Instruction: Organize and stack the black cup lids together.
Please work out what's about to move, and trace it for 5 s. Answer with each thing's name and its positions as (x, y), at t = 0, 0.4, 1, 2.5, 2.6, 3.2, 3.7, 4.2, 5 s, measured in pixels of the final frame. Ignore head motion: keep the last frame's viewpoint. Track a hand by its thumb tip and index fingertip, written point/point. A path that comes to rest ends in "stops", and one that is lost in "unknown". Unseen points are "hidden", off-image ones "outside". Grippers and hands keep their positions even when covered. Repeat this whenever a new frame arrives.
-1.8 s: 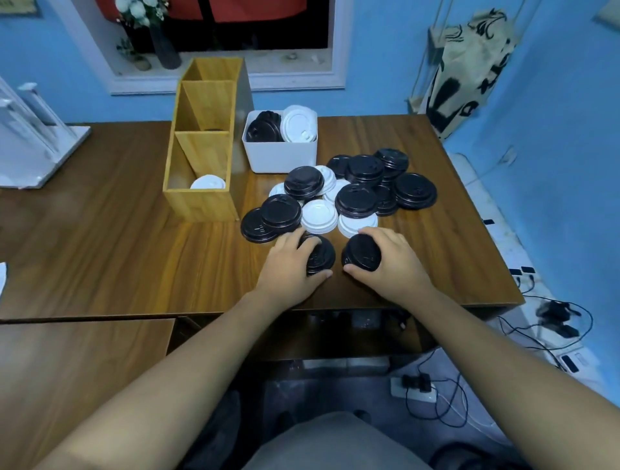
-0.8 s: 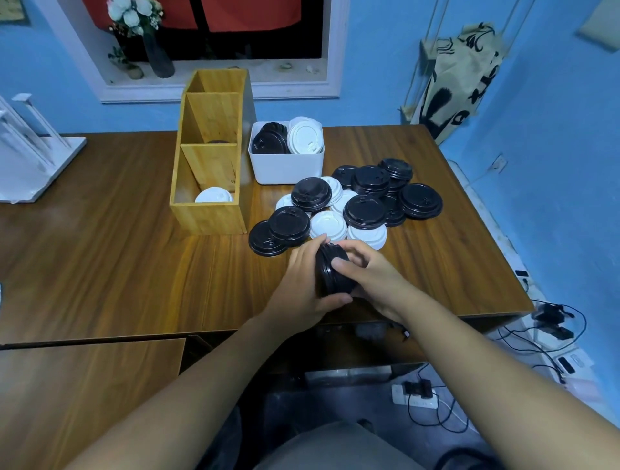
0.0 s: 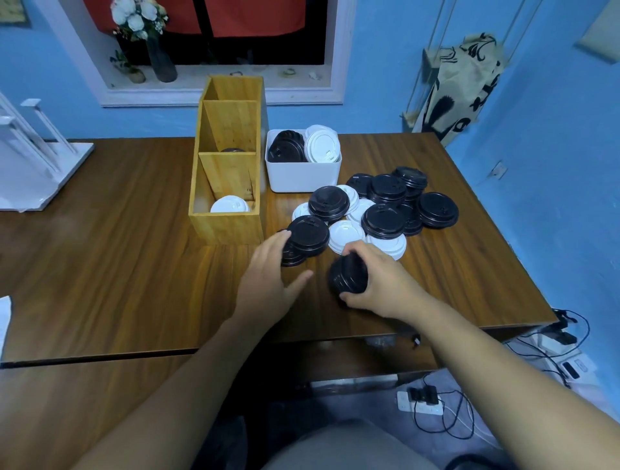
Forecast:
stack of black cup lids: (290, 251) (290, 251) (285, 256) (299, 249) (302, 250) (303, 251) (314, 263) (330, 268) (369, 252)
stack of black cup lids: (328, 203) (328, 203) (328, 203) (310, 223) (304, 241) (297, 248) hidden hidden hidden
left hand: (312, 275)/(287, 232) (299, 265)/(281, 242) (300, 272)/(274, 238) (306, 269)/(270, 227) (308, 270)/(271, 227) (307, 270)/(291, 236) (309, 291)/(299, 253) (330, 294)/(307, 240) (409, 232)/(385, 200)
right hand: (339, 298)/(344, 258) (327, 285)/(327, 248) (304, 260)/(307, 240) (308, 241)/(313, 213) (304, 257)/(301, 229) (302, 267)/(293, 241) (351, 285)/(352, 253) (398, 242)/(393, 233) (440, 223)/(441, 204)

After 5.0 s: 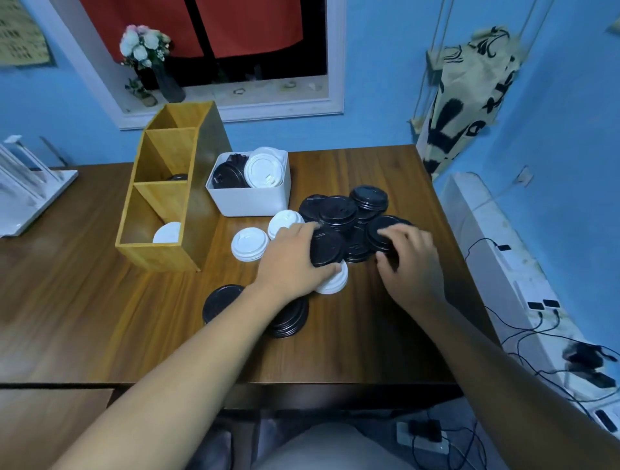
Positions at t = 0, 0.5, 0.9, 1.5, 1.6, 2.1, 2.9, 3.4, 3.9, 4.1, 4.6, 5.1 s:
stack of black cup lids: (286, 315) (286, 315) (273, 312) (268, 305) (265, 303) (261, 296) (261, 296) (261, 296) (261, 296) (261, 296) (253, 299) (253, 297)
stack of black cup lids: (225, 305) (225, 305) (209, 312) (215, 303) (214, 300) (211, 294) (206, 287) (206, 287) (206, 287) (206, 287) (213, 289) (213, 288)
stack of black cup lids: (326, 247) (240, 291) (224, 302) hidden hidden hidden hidden hidden hidden hidden hidden hidden
stack of black cup lids: (388, 234) (357, 236) (272, 307) hidden hidden hidden hidden hidden hidden hidden hidden hidden
stack of black cup lids: hidden (402, 235) (402, 235) (402, 235) (402, 235) (402, 235) (396, 247) (361, 263) (356, 264) (365, 254) (263, 292) hidden
stack of black cup lids: (356, 245) (356, 245) (356, 245) (356, 245) (356, 245) (356, 245) (362, 257) (349, 259) hidden hidden hidden hidden
left hand: (339, 265)/(320, 228) (255, 313)/(242, 269) (233, 327)/(226, 281) (231, 319)/(224, 278) (228, 316)/(222, 275) (243, 272)/(233, 234) (368, 276)/(362, 246) (353, 284)/(347, 219) (291, 308)/(286, 262) (261, 311)/(257, 256) (213, 310)/(208, 264) (214, 309)/(206, 266)
right hand: (380, 255)/(383, 233) (342, 254)/(360, 220) (257, 335)/(258, 288) (252, 326)/(263, 281) (248, 323)/(264, 279) (326, 274)/(334, 246) (389, 265)/(399, 251) (356, 274)/(359, 240) (343, 276)/(348, 251) (348, 266)/(359, 238) (236, 315)/(244, 281) (240, 315)/(243, 282)

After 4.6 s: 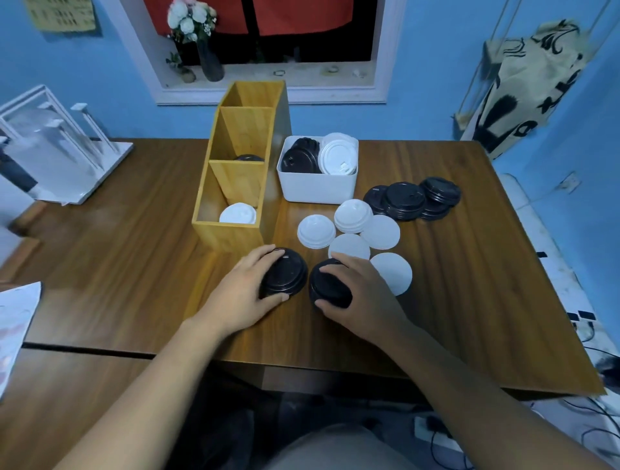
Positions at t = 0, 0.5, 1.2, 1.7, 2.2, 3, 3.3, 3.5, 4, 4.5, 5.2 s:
stack of black cup lids: (404, 200) (404, 200) (404, 200) (403, 203) (425, 219) (410, 240) (403, 242) (397, 242) (347, 241) (288, 268) (283, 267)
stack of black cup lids: (440, 192) (440, 192) (440, 192) (440, 192) (440, 192) (429, 198) (426, 201) (424, 201) (434, 210) (335, 277) (327, 272)
left hand: (288, 295)/(283, 248) (289, 294)/(282, 250) (287, 274)/(292, 245) (350, 236)/(352, 210) (438, 244)/(424, 198) (424, 264)/(410, 227) (412, 267)/(400, 228) (409, 270)/(393, 224) (359, 265)/(345, 213) (296, 294)/(286, 245) (292, 293)/(285, 241)
right hand: (317, 302)/(322, 269) (319, 303)/(320, 270) (416, 225)/(424, 196) (396, 214)/(408, 191) (421, 227)/(420, 200) (423, 204)/(434, 185) (415, 215)/(428, 194) (413, 214)/(427, 195) (420, 225)/(444, 196) (321, 298)/(329, 253) (310, 298)/(315, 252)

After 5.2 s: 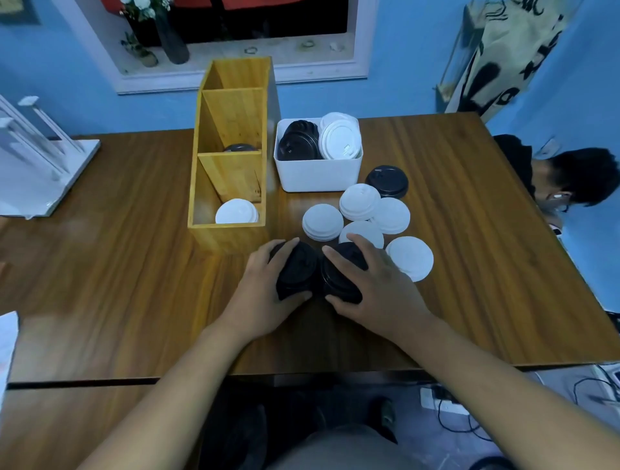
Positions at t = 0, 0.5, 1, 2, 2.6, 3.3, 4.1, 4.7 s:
stack of black cup lids: (344, 274) (350, 272) (350, 272) hidden (339, 278) (316, 244) (280, 261) (180, 275)
stack of black cup lids: (295, 270) (297, 269) (296, 270) (284, 276) (292, 273) (295, 279) (275, 288) hidden
stack of black cup lids: (387, 181) (387, 181) (386, 181) (284, 269) hidden hidden hidden hidden
left hand: (309, 293)/(295, 238) (311, 291)/(296, 233) (311, 288)/(292, 236) (313, 297)/(267, 239) (311, 295)/(277, 242) (320, 302)/(290, 247) (302, 301)/(279, 252) (218, 304)/(167, 257)
right hand: (330, 296)/(330, 247) (347, 266)/(351, 222) (396, 198)/(377, 177) (287, 292)/(275, 256) (328, 310)/(317, 242) (312, 279)/(297, 201) (270, 290)/(253, 223) (168, 297)/(154, 248)

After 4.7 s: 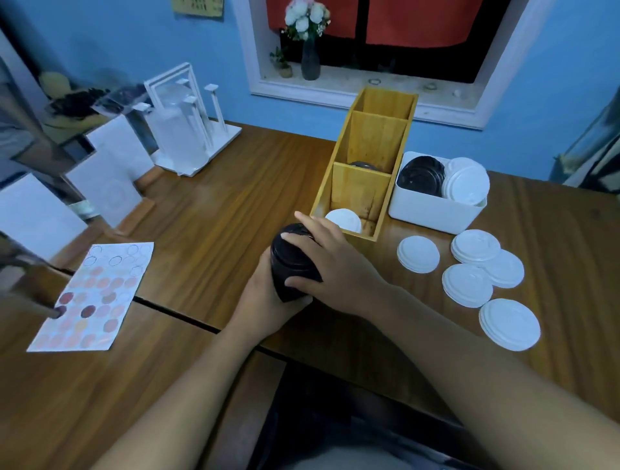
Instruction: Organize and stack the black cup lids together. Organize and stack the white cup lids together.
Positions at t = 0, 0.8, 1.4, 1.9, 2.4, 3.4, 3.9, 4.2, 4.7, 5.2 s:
stack of black cup lids: (419, 179) (419, 179) (431, 173) (435, 172) (419, 287) (415, 291) (412, 290) (411, 291) (410, 288) (402, 290)
stack of black cup lids: hidden hidden hidden hidden (440, 171) (417, 177) (441, 176) (426, 269) (417, 279) hidden
left hand: (313, 296)/(290, 241) (447, 265)/(435, 222) (440, 190)/(422, 168) (441, 180)/(427, 150) (432, 297)/(428, 267) (431, 307)/(419, 263) (430, 308)/(410, 256) (426, 312)/(392, 251) (423, 307)/(394, 256) (405, 314)/(389, 258)
right hand: (286, 274)/(286, 230) (468, 284)/(462, 258) (500, 263)/(494, 245) (493, 256)/(486, 240) (486, 269)/(488, 249) (412, 188)/(424, 171) (436, 201)/(445, 170) (423, 295)/(426, 260) (411, 295)/(415, 270) (394, 303)/(393, 277)

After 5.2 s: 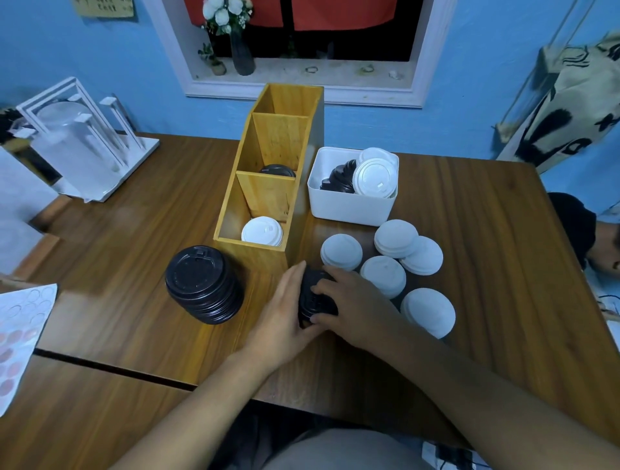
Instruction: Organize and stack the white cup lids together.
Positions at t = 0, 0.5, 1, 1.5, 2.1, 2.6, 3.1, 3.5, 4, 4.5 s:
stack of white cup lids: (375, 178) (375, 178) (374, 175) (377, 181) (422, 294) (434, 326) hidden hidden hidden hidden
stack of white cup lids: (428, 313) (428, 313) (428, 313) (428, 313) (428, 313) (443, 335) (438, 327) (432, 301) (402, 299) (407, 301)
stack of white cup lids: (383, 276) (383, 276) (383, 276) (383, 276) (383, 276) (383, 276) (392, 288) (401, 301) hidden hidden
stack of white cup lids: (341, 252) (341, 252) (341, 252) (341, 252) (341, 252) (341, 252) (341, 252) (341, 252) (343, 253) (353, 258)
left hand: (326, 320)/(305, 264) (325, 320)/(301, 267) (325, 315)/(296, 267) (323, 316)/(295, 268) (359, 311)/(348, 270) (403, 302)/(393, 255) (400, 311)/(397, 266) (408, 330)/(406, 266) (357, 270)/(351, 232) (363, 277)/(357, 236)
right hand: (309, 313)/(310, 284) (313, 308)/(304, 285) (362, 178)/(380, 153) (360, 189)/(387, 156) (406, 308)/(419, 270) (432, 342)/(430, 303) (414, 344)/(419, 298) (410, 320)/(429, 271) (384, 318)/(387, 277) (442, 261)/(439, 243)

